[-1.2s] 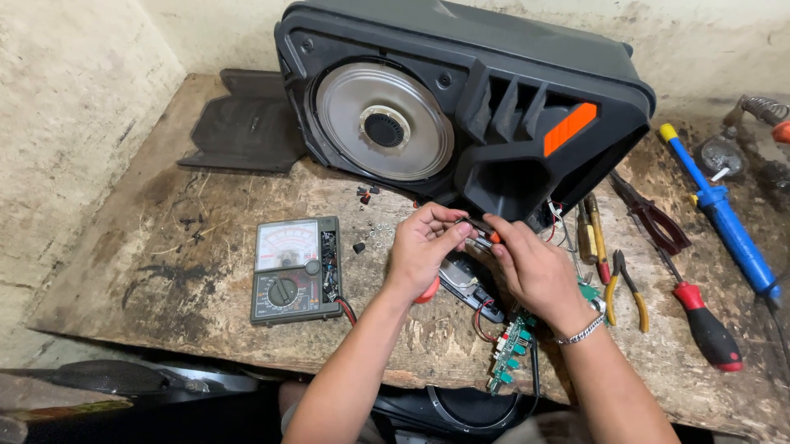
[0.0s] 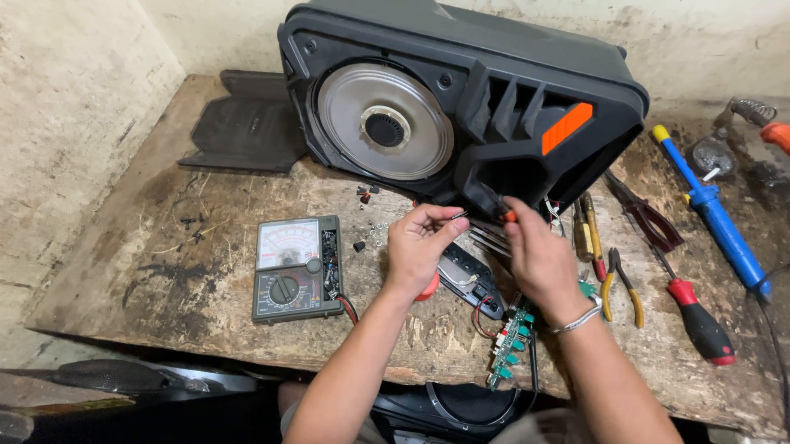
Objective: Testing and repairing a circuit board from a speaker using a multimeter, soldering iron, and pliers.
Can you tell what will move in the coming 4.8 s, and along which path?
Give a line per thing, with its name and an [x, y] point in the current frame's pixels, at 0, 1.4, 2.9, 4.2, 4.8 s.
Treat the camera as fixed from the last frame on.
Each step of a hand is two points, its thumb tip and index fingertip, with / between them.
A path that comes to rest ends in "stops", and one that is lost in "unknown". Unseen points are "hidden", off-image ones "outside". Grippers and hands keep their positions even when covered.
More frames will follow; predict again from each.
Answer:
thin black cable: [457, 217] [468, 224] [467, 237] stops
yellow lighter with red button: [510, 218] [550, 315] stops
left hand: [466, 219]/[458, 206] [478, 228]/[471, 217] [487, 237]/[484, 229] [485, 231]/[481, 228] [490, 232]/[488, 227]
right hand: [508, 232]/[500, 203] [531, 238]/[522, 224] [505, 241]/[494, 238] [502, 242]/[495, 235] [501, 240]/[494, 228]

